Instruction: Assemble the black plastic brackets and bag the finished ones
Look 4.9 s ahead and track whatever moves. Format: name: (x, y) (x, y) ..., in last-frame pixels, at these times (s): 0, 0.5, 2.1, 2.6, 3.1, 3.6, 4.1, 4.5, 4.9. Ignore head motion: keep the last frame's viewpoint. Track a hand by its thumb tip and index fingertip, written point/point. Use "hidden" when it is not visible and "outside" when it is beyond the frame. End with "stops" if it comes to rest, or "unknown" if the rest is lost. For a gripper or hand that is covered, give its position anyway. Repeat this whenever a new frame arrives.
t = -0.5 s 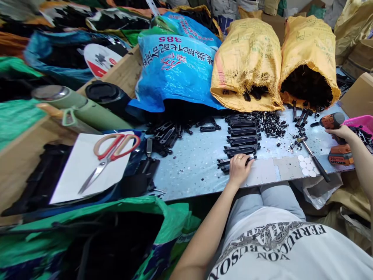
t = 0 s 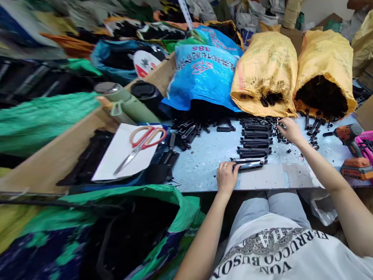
black plastic bracket body: hidden hidden hidden hidden (263, 103) (270, 131) (265, 166) (275, 163) (281, 162)
short black plastic arm: hidden hidden hidden hidden hidden (250, 166) (254, 164) (263, 160) (270, 167)
left hand: (239, 165)/(237, 164) (253, 173)/(255, 176) (80, 266)/(53, 271) (205, 127)/(198, 125) (233, 140)/(232, 136) (249, 171)/(252, 166) (253, 168)/(254, 161) (263, 165)/(264, 157) (274, 167)/(275, 159)
right hand: (280, 127)/(278, 123) (261, 132)/(255, 127) (159, 220)/(151, 196) (245, 161)/(245, 157) (264, 107)/(266, 106) (273, 136)/(270, 128) (270, 180)/(265, 173) (270, 160)/(268, 150) (278, 169)/(273, 156)

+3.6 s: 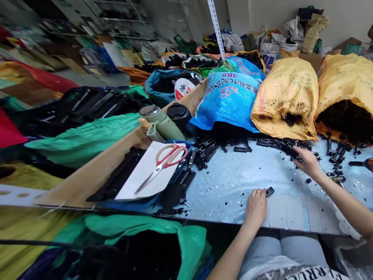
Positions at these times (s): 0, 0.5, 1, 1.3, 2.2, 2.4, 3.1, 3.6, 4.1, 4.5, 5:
black plastic bracket body: (291, 152) (285, 194) (297, 192) (306, 194) (294, 204) (293, 201) (287, 200) (285, 201) (285, 200) (296, 195) (297, 196)
short black plastic arm: (269, 192) (273, 189) (284, 188) (293, 200) hidden hidden hidden hidden hidden (288, 206) (290, 207)
long black plastic arm: hidden hidden hidden hidden hidden hidden (328, 220) (330, 217) (327, 214) (325, 212) (341, 222)
left hand: (268, 199)/(271, 193) (271, 196)/(273, 186) (284, 195)/(285, 185) (298, 202)/(299, 190) (292, 205)/(303, 203) (290, 202)/(298, 198) (308, 214)/(305, 200) (304, 213)/(302, 196) (307, 213)/(303, 197) (303, 151)/(299, 147) (285, 188)/(282, 188)
right hand: (295, 160)/(292, 150) (291, 214)/(285, 204) (292, 191)/(290, 176) (303, 204)/(296, 186) (332, 141)/(328, 140) (332, 141)/(328, 141) (315, 218)/(317, 212) (318, 210)/(314, 208) (315, 207)/(312, 202) (321, 202)/(318, 196) (316, 187)/(315, 185)

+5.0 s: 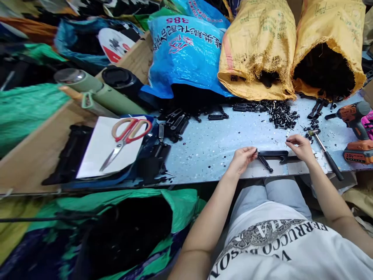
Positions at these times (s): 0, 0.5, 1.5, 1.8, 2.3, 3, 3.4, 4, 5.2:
black plastic bracket body: (272, 154) (271, 154) (273, 154) (270, 157) (284, 156) (293, 203) (261, 145) (238, 129) (238, 129)
black plastic bracket body: hidden hidden hidden hidden hidden hidden hidden (263, 82) (272, 150)
left hand: (257, 148)/(256, 149) (260, 150)/(258, 152) (256, 157)/(254, 162) (267, 164)/(265, 167) (280, 157)/(277, 154) (267, 188)/(283, 189) (266, 159)/(266, 143) (207, 122)/(210, 118) (262, 150)/(264, 143)
right hand: (287, 143)/(286, 142) (286, 154)/(285, 154) (284, 157)/(283, 144) (262, 163)/(256, 153) (290, 163)/(300, 159) (295, 178)/(285, 184) (257, 119)/(254, 113) (262, 86)/(267, 83) (270, 156)/(266, 143)

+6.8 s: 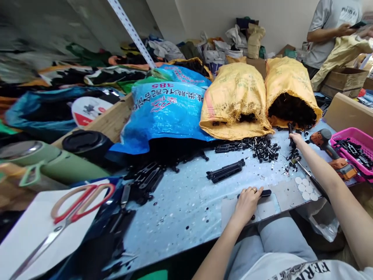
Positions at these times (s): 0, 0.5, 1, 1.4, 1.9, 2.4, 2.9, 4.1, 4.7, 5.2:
black plastic bracket body: (259, 194) (253, 194) (252, 195) (254, 194) (254, 196) (252, 199) (255, 197) (265, 193) stops
short black plastic arm: (253, 217) (249, 217) (249, 213) (251, 213) hidden hidden hidden (258, 207) (260, 207) (261, 210)
long black plastic arm: (291, 132) (277, 182) (279, 188) (280, 188) (284, 184) (277, 194) (278, 193) (284, 195) stops
left hand: (257, 196)/(264, 188) (252, 197)/(254, 188) (246, 200)/(243, 192) (247, 200)/(245, 193) (267, 194)/(268, 186) (274, 205)/(267, 190) (277, 198)/(271, 188) (244, 194)/(250, 193) (254, 194)/(256, 190) (255, 196)/(250, 193)
right hand: (285, 133)/(284, 135) (280, 185)/(280, 181) (282, 185)/(283, 180) (283, 185)/(284, 180) (286, 189)/(286, 183) (279, 199)/(281, 194) (283, 197)/(284, 192) (284, 174)/(281, 173) (282, 189)/(280, 191) (266, 200)/(259, 191)

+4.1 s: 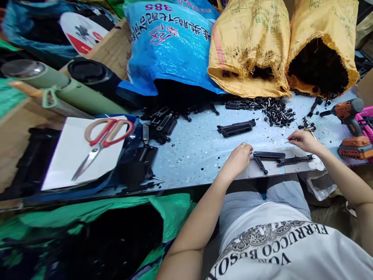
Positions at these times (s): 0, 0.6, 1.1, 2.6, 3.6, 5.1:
black plastic bracket body: (269, 155) (269, 154) (267, 155) (277, 166) (245, 147) (240, 138)
left hand: (249, 152)/(254, 152) (258, 153)/(260, 150) (258, 155)/(255, 152) (271, 153)/(270, 167) (256, 150)/(245, 143) (206, 110)/(204, 104)
right hand: (291, 140)/(288, 140) (286, 154)/(283, 155) (269, 161)/(264, 151) (297, 163)/(297, 167) (254, 96)/(255, 92) (275, 100)/(276, 87)

